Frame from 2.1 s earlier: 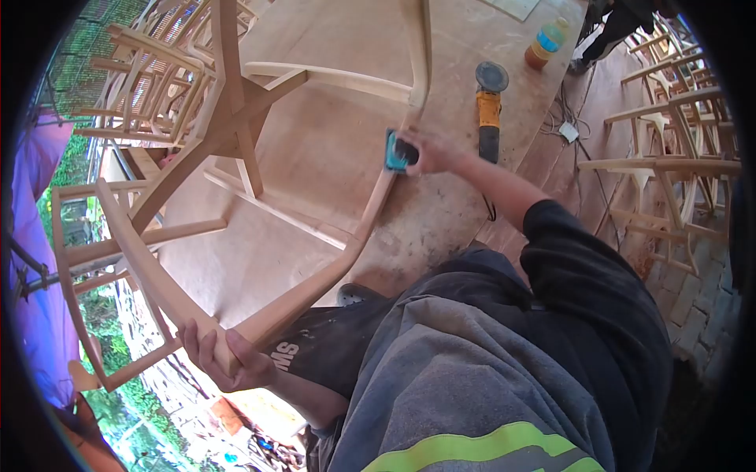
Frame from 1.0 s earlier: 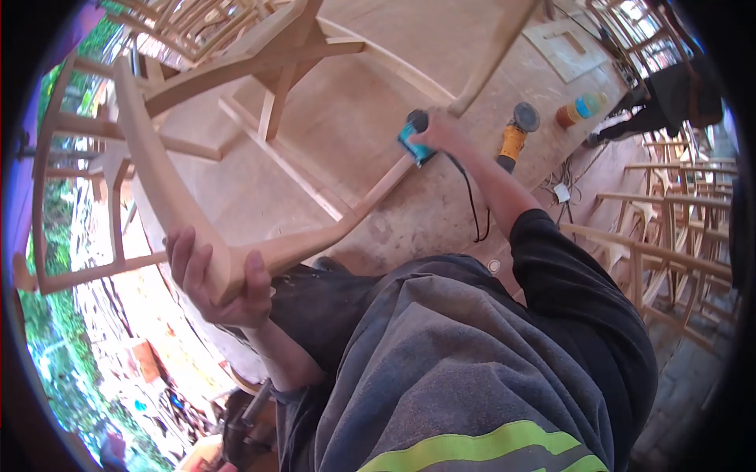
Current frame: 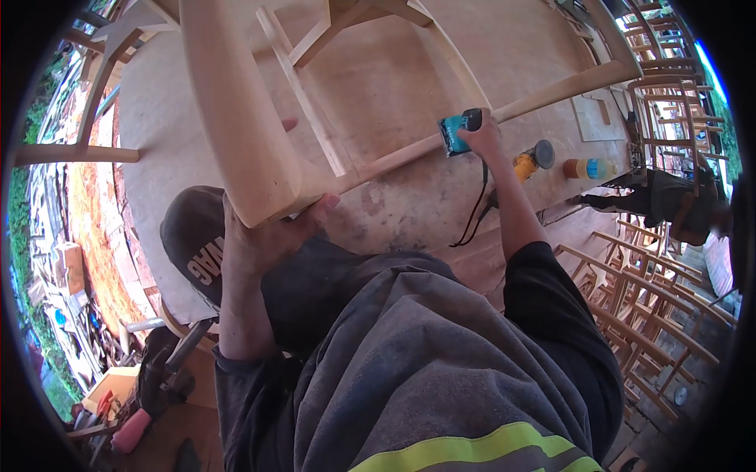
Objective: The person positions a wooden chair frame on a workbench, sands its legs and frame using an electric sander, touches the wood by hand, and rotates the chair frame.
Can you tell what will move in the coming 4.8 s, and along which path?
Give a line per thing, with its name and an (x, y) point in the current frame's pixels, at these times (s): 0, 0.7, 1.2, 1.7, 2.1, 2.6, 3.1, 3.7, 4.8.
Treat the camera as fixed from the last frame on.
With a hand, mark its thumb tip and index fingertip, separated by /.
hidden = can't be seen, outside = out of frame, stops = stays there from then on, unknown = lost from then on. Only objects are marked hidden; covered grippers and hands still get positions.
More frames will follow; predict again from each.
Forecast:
wooden chair frame: (325, 29) (310, 38) (304, 38) (342, 15) outside (426, 4) (394, 12) (318, 39) (307, 44)
teal electric palm sander: (458, 131) (398, 155) (393, 161) (453, 127) (404, 159) (465, 140) (402, 164) (370, 174) (354, 164)
left hand: (329, 187)/(301, 154) (330, 208)/(306, 161) (327, 210)/(307, 169) (328, 209)/(313, 170) (337, 216)/(323, 159) (335, 200)/(319, 158) (326, 217)/(302, 156) (312, 204)/(295, 186) (309, 205)/(292, 184)
right hand: (457, 131)/(475, 110) (393, 156)/(416, 124) (392, 164)/(410, 135) (452, 126)/(467, 96) (405, 177)/(416, 139) (465, 154)/(484, 127) (401, 177)/(421, 149) (373, 182)/(388, 149) (354, 174)/(365, 138)

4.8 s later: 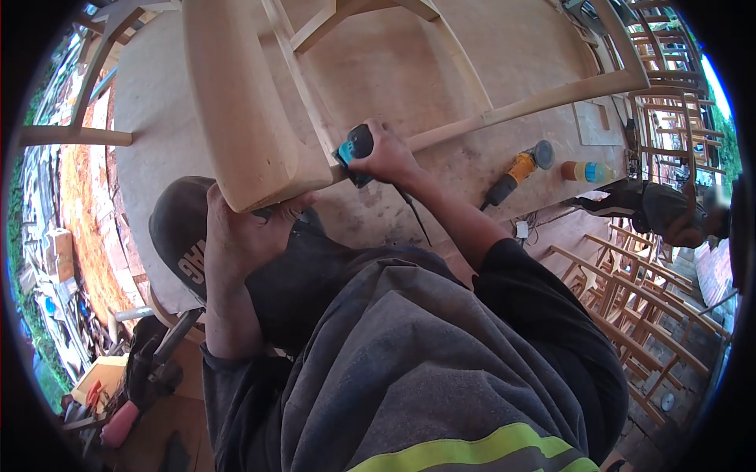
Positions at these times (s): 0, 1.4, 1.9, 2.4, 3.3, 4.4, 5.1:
wooden chair frame: (325, 21) (348, 19) (377, 6) (409, 5) (352, 23) (361, 33) (360, 33)
teal electric palm sander: (356, 153) (367, 157) (404, 141) (446, 133) (364, 155) (356, 165) (357, 171)
left hand: (314, 190)/(297, 167) (310, 188)/(289, 142) (314, 190)/(297, 141) (343, 178)/(320, 122) (330, 175)/(310, 152) (324, 180)/(312, 149) (315, 187)/(323, 118)
right hand: (355, 163)/(367, 127) (367, 166)/(383, 140) (401, 152)/(420, 122) (447, 140)/(463, 117) (368, 158)/(382, 136) (383, 159)/(377, 148) (381, 165)/(375, 153)

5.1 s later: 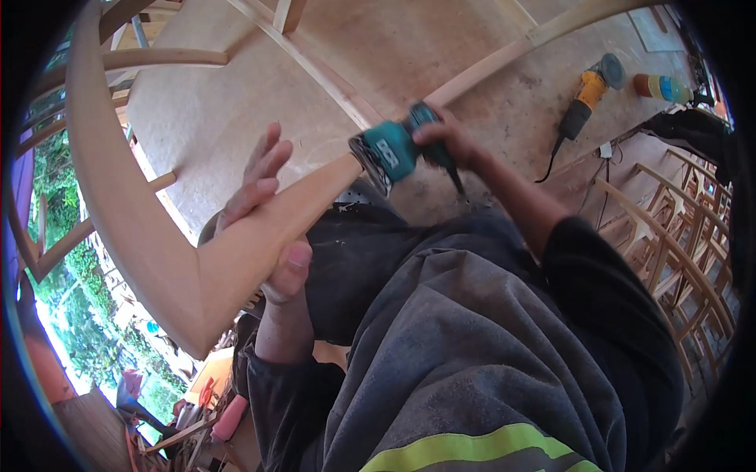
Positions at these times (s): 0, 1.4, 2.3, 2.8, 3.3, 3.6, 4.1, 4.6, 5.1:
wooden chair frame: (288, 14) outside outside outside outside outside outside outside outside
teal electric palm sander: (392, 149) (356, 115) (389, 141) (371, 121) (489, 148) (506, 157) (515, 159) (598, 149) (625, 110)
left hand: (301, 253)/(268, 177) (293, 242)/(268, 184) (294, 243)/(266, 185) (285, 239)/(263, 177) (496, 245)/(489, 213) (551, 221)/(556, 186) (561, 222)/(568, 182) (373, 367)/(192, 469) (189, 235)/(100, 146)
right hand: (417, 136)/(408, 120) (357, 98)/(357, 97) (418, 138)/(416, 119) (407, 116)/(398, 95) (526, 187)/(542, 136) (542, 217)/(570, 162) (567, 226)/(586, 169) (624, 170)/(636, 150) (633, 107)/(641, 106)

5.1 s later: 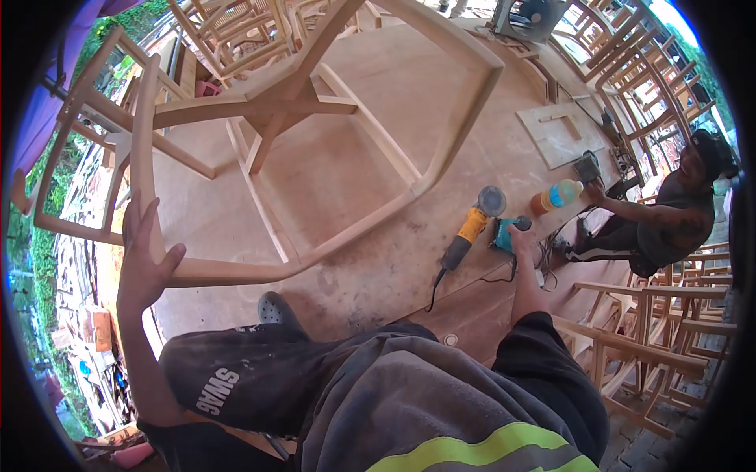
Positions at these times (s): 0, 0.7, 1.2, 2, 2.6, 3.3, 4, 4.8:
wooden chair frame: (281, 104) (272, 108) (271, 107) (280, 104) (284, 99) (293, 133) (302, 122) (283, 102)
teal electric palm sander: (510, 232) (511, 218) stops
left hand: (171, 249)/(155, 201) (151, 283)/(132, 230) (148, 278)/(133, 236) (141, 285)/(169, 256) (145, 276)/(170, 254) (230, 304)/(224, 278) (232, 325)/(225, 308) (227, 306)/(218, 286)
right hand: (511, 226)/(525, 223) (511, 202)/(530, 194) (517, 193)/(538, 192) (494, 55)/(467, 63) (503, 55)/(479, 60) (161, 286)/(182, 213) (185, 296)/(197, 213) (231, 287)/(220, 270)

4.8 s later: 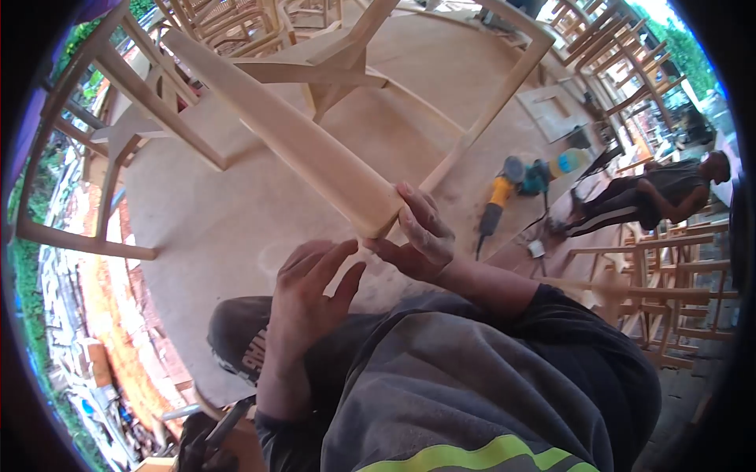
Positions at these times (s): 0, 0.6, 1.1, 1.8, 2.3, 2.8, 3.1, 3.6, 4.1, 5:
wooden chair frame: (333, 73) (336, 76) (339, 73) (351, 67) (345, 73) (336, 76) stops
teal electric palm sander: (535, 178) (535, 178) (535, 178) (535, 178) (530, 178) (549, 213) (510, 224) (489, 219) (443, 229) (443, 145)
left hand: (358, 269)/(352, 243) (388, 210)/(395, 178) (362, 225)/(360, 192) (388, 223)/(375, 187) (371, 234)/(355, 191) (531, 223)/(542, 199) (525, 268)/(544, 237) (533, 294)/(566, 265) (540, 283)/(555, 239) (373, 274)/(351, 252)
right hand: (368, 242)/(397, 204) (362, 254)/(372, 200) (365, 252)/(362, 210) (511, 191)/(525, 189) (528, 177)/(535, 161) (547, 231)/(570, 203) (505, 261)/(537, 219) (497, 269)/(539, 220) (467, 281)/(524, 218) (486, 164)/(455, 89)

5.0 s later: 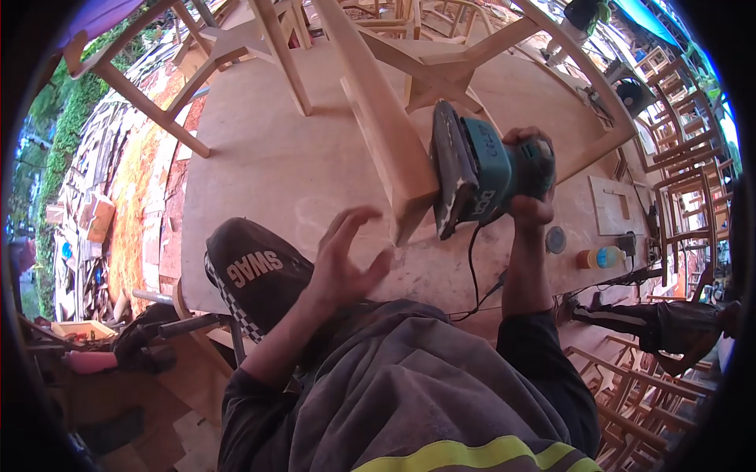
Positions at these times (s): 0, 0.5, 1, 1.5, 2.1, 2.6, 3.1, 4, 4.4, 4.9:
teal electric palm sander: (490, 169) (490, 218) (562, 218) (424, 183) (464, 157) (440, 202) (561, 228) (509, 231) (483, 218) (478, 187)
left hand: (386, 245)/(378, 219) (400, 226)/(404, 196) (312, 273)/(287, 235) (420, 185)/(384, 52) (450, 153)/(468, 76) (378, 172)/(374, 73) (419, 196)/(465, 148) (373, 121)/(388, 83) (371, 126)/(374, 77) (372, 123)/(369, 72)
right hand: (519, 200)/(521, 131) (505, 275)/(543, 203) (604, 283)/(635, 184) (399, 195)/(321, 157) (507, 185)/(421, 80) (433, 191)/(345, 103) (579, 254)/(593, 194) (494, 278)/(565, 246) (485, 267)/(544, 212) (519, 203)/(522, 140)

